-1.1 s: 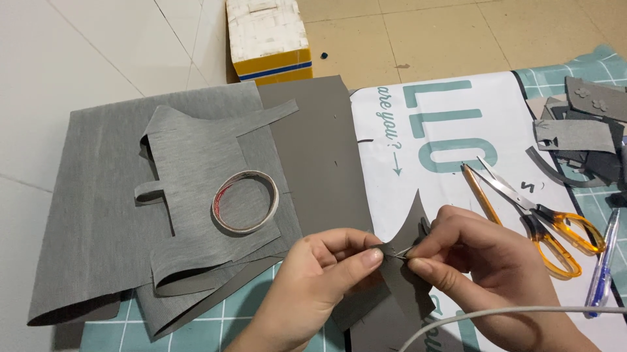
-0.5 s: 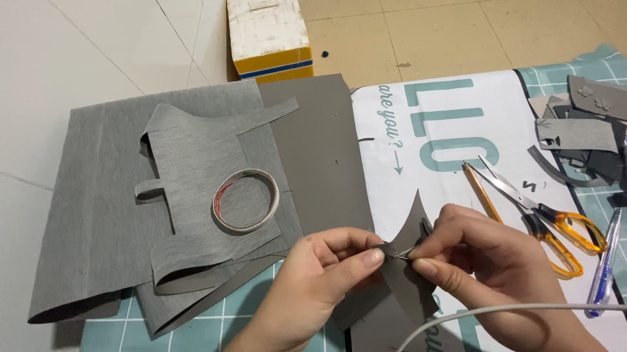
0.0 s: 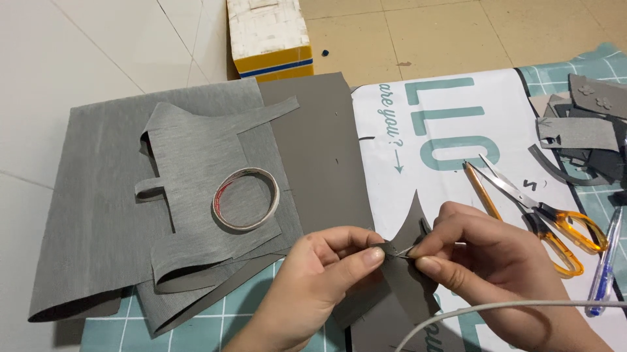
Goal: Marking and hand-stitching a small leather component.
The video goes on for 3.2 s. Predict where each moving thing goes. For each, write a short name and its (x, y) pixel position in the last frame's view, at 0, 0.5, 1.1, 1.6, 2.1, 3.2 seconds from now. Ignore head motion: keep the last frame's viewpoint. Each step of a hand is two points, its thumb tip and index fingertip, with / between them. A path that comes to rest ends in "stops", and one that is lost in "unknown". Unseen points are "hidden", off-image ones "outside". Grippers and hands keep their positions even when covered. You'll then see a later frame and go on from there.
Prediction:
small dark gray leather piece: (408, 262) (403, 262) (400, 263) (393, 254) (390, 250) (369, 242)
sewing needle with thread: (405, 253) (401, 250) (399, 250) (398, 243) (400, 246) (366, 238)
left hand: (375, 257)/(390, 252) (374, 255)/(392, 250) (378, 258)/(389, 249) (368, 247)/(381, 239) (379, 256)/(386, 247) (348, 241)/(351, 228)
right hand: (422, 263)/(421, 274) (414, 260)/(415, 263) (409, 261)/(412, 263) (415, 262)/(411, 258) (403, 262)/(402, 262) (412, 254)/(411, 241)

